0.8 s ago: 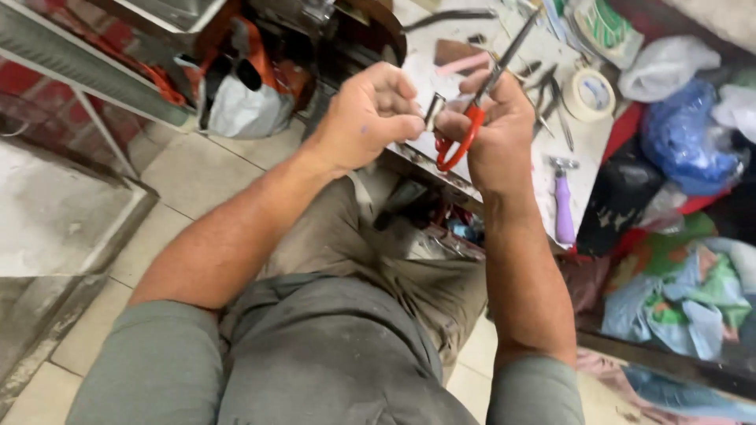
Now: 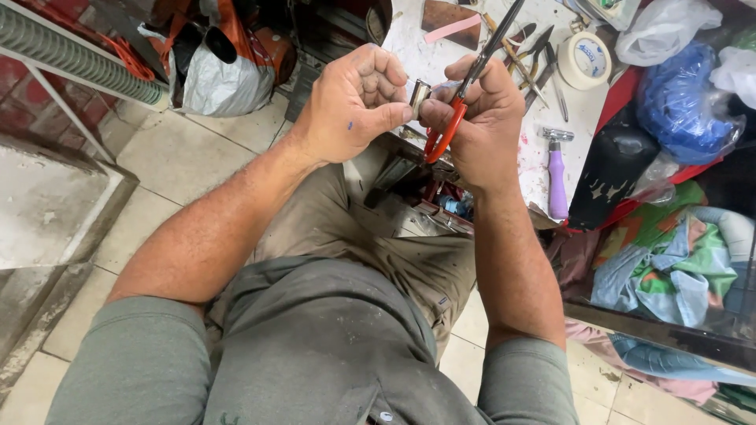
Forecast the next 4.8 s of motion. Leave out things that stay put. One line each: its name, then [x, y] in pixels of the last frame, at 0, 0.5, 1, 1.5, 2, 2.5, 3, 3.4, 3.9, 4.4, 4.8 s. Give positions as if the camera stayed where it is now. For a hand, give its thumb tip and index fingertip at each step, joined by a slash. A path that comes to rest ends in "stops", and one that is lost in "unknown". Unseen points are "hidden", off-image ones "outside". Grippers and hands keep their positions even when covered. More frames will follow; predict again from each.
red-handled scissors: [463, 91] [462, 96] [458, 103] [407, 154] [404, 149] [402, 148] [406, 150] [408, 153] [408, 153] [444, 162] [444, 141]
small silver metal piece: [419, 98] [418, 105] [416, 113] [404, 81] [406, 92] [402, 96] [407, 97] [410, 99] [407, 99] [399, 121] [412, 143]
left hand: [411, 112]/[402, 87] [412, 119]/[401, 98] [404, 124]/[402, 107] [392, 91]/[367, 69] [393, 98]/[369, 79] [393, 104]/[365, 85] [396, 104]/[367, 87] [398, 107]/[372, 89] [394, 110]/[370, 90] [385, 127]/[382, 123] [402, 140]/[398, 146]
right hand: [423, 104]/[449, 81] [423, 107]/[448, 88] [422, 114]/[445, 97] [399, 171]/[385, 156] [397, 162]/[382, 151] [394, 161]/[379, 152] [396, 162]/[384, 154] [398, 165]/[387, 156] [395, 160]/[387, 160] [410, 162]/[432, 145] [413, 144]/[434, 133]

